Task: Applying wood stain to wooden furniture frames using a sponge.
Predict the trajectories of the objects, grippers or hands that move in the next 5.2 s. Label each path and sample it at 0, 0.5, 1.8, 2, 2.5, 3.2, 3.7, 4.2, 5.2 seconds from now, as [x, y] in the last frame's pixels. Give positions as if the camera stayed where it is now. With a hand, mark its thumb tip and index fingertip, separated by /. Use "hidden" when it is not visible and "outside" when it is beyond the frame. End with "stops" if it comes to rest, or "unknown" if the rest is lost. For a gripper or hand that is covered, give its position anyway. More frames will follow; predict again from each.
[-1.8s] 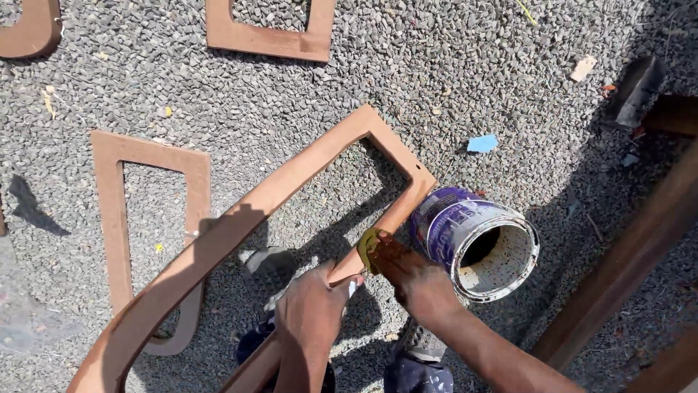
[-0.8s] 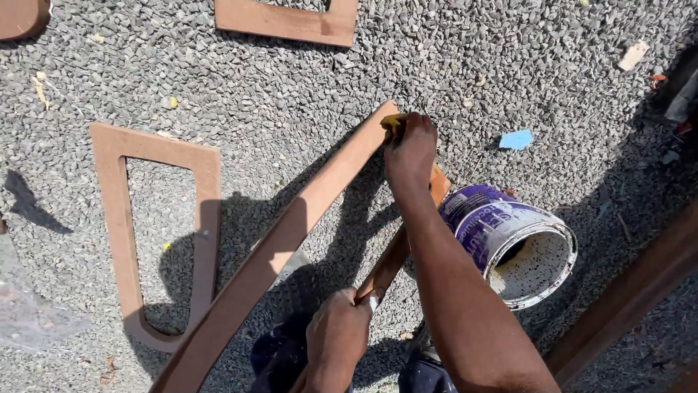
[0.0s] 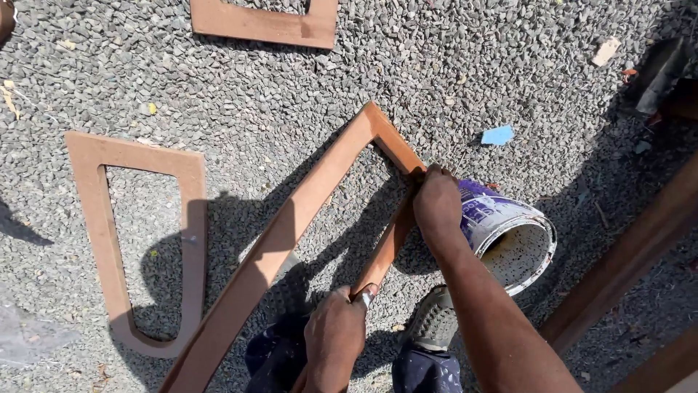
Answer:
wooden frame with one rounded end, partly stained: [294, 273] [295, 276] [306, 276] [305, 279] [306, 276] [309, 300] [329, 302] [356, 307] [299, 315]
yellow stain-soaked sponge: [420, 178] [414, 159] [301, 193] [345, 135] [272, 261] [337, 143] [371, 252] [388, 251] [262, 298]
left hand: [366, 298]/[354, 303] [371, 288]/[360, 302] [368, 293]/[363, 313] [370, 296]/[366, 312] [367, 298]/[369, 310] [381, 301]/[374, 304] [396, 319]/[394, 321] [261, 368]/[241, 359] [214, 362]/[256, 364]
right hand: [431, 193]/[423, 190] [417, 164]/[415, 155] [318, 207]/[310, 190] [348, 153]/[354, 152] [297, 254]/[284, 248] [341, 149]/[339, 141] [370, 260]/[370, 243] [382, 259]/[388, 235] [280, 296]/[271, 297]

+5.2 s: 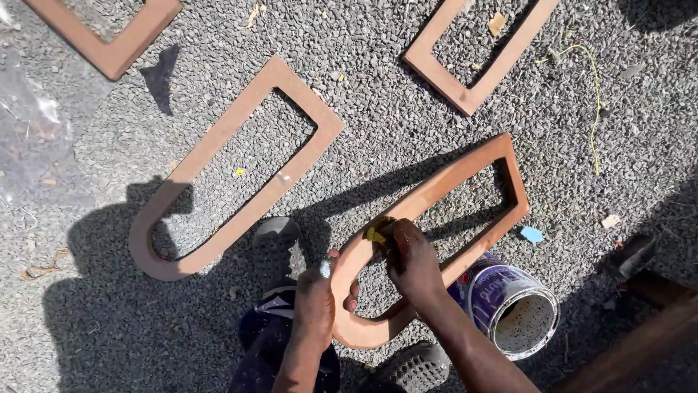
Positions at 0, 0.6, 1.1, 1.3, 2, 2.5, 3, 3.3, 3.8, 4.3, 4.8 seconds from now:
wooden frame with one rounded end, partly stained: [431, 246] [415, 222] [369, 148] [324, 119] [303, 124] [322, 155] [437, 303] [453, 310] [458, 286] stops
yellow stain-soaked sponge: [378, 231] [428, 214] [299, 148] [260, 106] [250, 115] [254, 149] [472, 308] [551, 360] hidden hidden hidden
brown wooden frame with squared end: [100, 22] [100, 22] [100, 22] [100, 22] [112, 8] [124, 57] stops
left hand: [333, 252]/[358, 275] [328, 225]/[345, 238] [207, 112]/[214, 118] [150, 66]/[131, 42] [159, 72]/[128, 37] [179, 113]/[218, 132] [372, 337]/[360, 320] [380, 384]/outside [366, 344]/[384, 340] [359, 339]/[391, 335] [362, 337]/[392, 339]
right hand: [394, 237]/[389, 233] [420, 223]/[430, 207] [310, 142]/[314, 128] [273, 94]/[272, 91] [258, 100]/[258, 101] [262, 133]/[259, 134] [490, 310]/[476, 296] [556, 351]/[551, 358] [486, 289]/[482, 285] [506, 301]/[507, 302] [510, 304]/[503, 291]

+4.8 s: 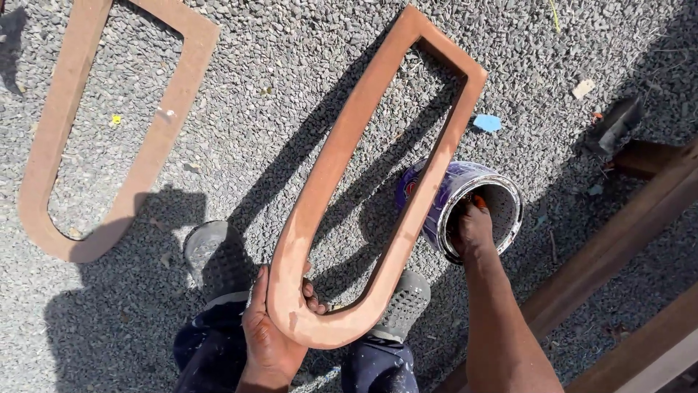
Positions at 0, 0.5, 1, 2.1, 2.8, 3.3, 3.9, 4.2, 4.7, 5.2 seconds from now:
wooden frame with one rounded end, partly stained: [376, 186] [379, 184] [370, 188] [342, 192] [344, 198] [341, 196] [340, 196] [342, 185] stops
yellow stain-soaked sponge: hidden hidden [467, 212] [380, 195] [264, 251] [283, 335] [347, 94] [296, 312] [366, 292] [330, 300]
left hand: [262, 270]/[307, 266] [260, 267]/[306, 265] [256, 271]/[292, 258] [247, 272]/[283, 272] [257, 271]/[292, 259] [247, 269]/[280, 271] [246, 279]/[272, 275] [247, 274]/[279, 274] [247, 276]/[278, 277] [246, 276]/[268, 283]
right hand: [465, 207]/[456, 196] [466, 205]/[457, 199] [467, 225]/[465, 205] [382, 212]/[396, 199] [267, 268]/[280, 253] [268, 364]/[282, 357] [349, 106]/[352, 105] [280, 341]/[299, 325] [353, 308]/[366, 311] [325, 313]/[337, 317]

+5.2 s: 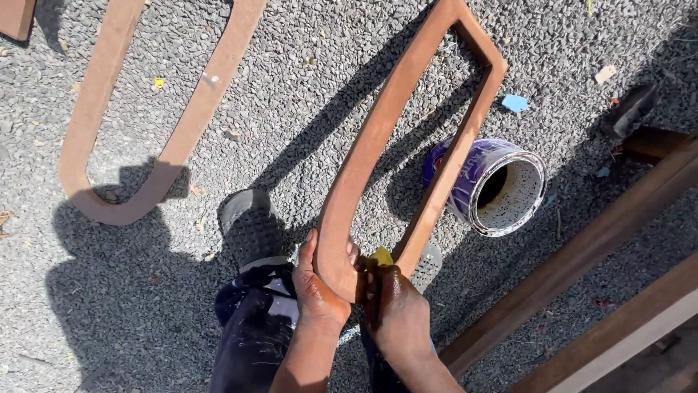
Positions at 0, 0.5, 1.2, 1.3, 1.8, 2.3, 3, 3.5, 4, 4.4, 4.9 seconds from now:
wooden frame with one rounded end, partly stained: [409, 153] [398, 154] [375, 142] [372, 129] [356, 130] [351, 131] [351, 127] [359, 133] [338, 157] [331, 159] [327, 153]
yellow stain-soaked sponge: [381, 260] [419, 190] [442, 119] [425, 135] [371, 173] [363, 169] [462, 86] [444, 122] [400, 151] [494, 82] [424, 67]
left hand: [314, 233]/[332, 241] [297, 219]/[324, 225] [286, 225]/[301, 218] [271, 212]/[291, 221] [248, 186]/[265, 200] [245, 176]/[262, 193] [248, 189]/[266, 200] [277, 221]/[252, 210] [365, 192]/[359, 174] [381, 182]/[359, 184] [383, 175]/[366, 163]
right hand: [378, 271]/[387, 275] [415, 208]/[422, 211] [431, 132]/[439, 133] [417, 150]/[420, 150] [377, 167]/[381, 168] [363, 171]/[367, 172] [459, 89]/[463, 93] [452, 128]/[451, 121] [403, 152]/[407, 157] [490, 94]/[497, 94] [441, 64]/[442, 68]

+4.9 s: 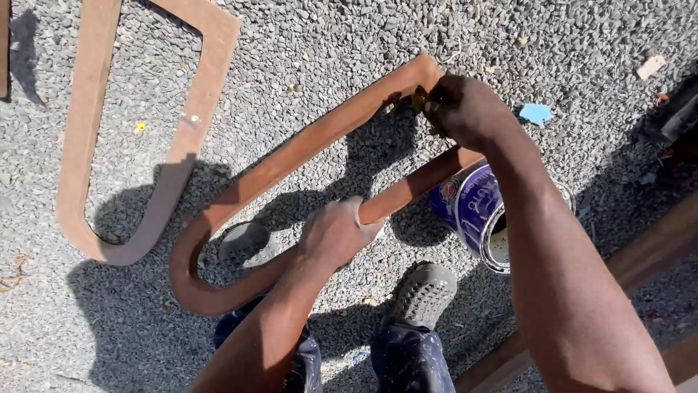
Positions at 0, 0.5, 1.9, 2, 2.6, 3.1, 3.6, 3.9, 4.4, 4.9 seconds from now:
wooden frame with one rounded end, partly stained: [327, 188] [352, 171] [354, 165] stops
yellow stain-soaked sponge: [422, 102] [489, 86] [521, 212] [526, 209] [510, 227] [520, 226] [532, 225] [541, 224] [452, 133] [333, 109]
left hand: [381, 227]/[364, 210] [331, 194]/[324, 167] [375, 317]/[363, 285] [420, 353]/[405, 326] [406, 319]/[427, 304] [345, 312]/[416, 278] [341, 293]/[410, 261] [333, 269]/[395, 241] [320, 243]/[363, 235] [294, 223]/[341, 222]
right hand: [441, 98]/[443, 101] [504, 85]/[509, 85] [533, 226]/[531, 208] [523, 221]/[528, 207] [516, 212]/[500, 201] [513, 215]/[518, 196] [510, 229]/[530, 220] [532, 224]/[539, 235] [461, 133]/[469, 119] [359, 131]/[344, 107]

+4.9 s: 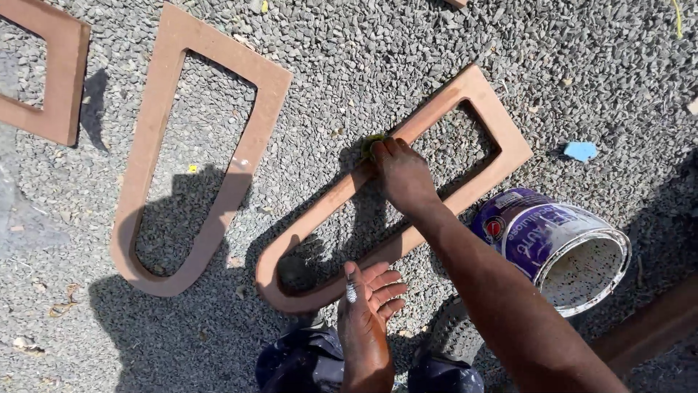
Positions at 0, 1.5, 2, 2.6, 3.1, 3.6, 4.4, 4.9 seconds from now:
wooden frame with one rounded end, partly stained: [393, 194] [405, 213] [410, 193] [395, 203] [395, 201] [405, 196] [409, 199] [415, 196]
yellow stain-soaked sponge: [374, 147] [449, 98] [398, 153] [259, 268] [260, 260] [279, 302] [269, 296] [289, 307]
left hand: [346, 273]/[388, 267] [278, 247]/[276, 264] [275, 250]/[275, 259] [203, 275]/[257, 249] [193, 286]/[242, 259] [264, 267]/[267, 257] [266, 258]/[265, 253] [265, 257]/[269, 256]
right hand: [400, 169]/[386, 145] [443, 104]/[451, 98] [382, 172]/[392, 170] [266, 280]/[267, 266] [270, 273]/[266, 261] [280, 313]/[281, 306] [273, 309]/[271, 301] [288, 318]/[290, 314]

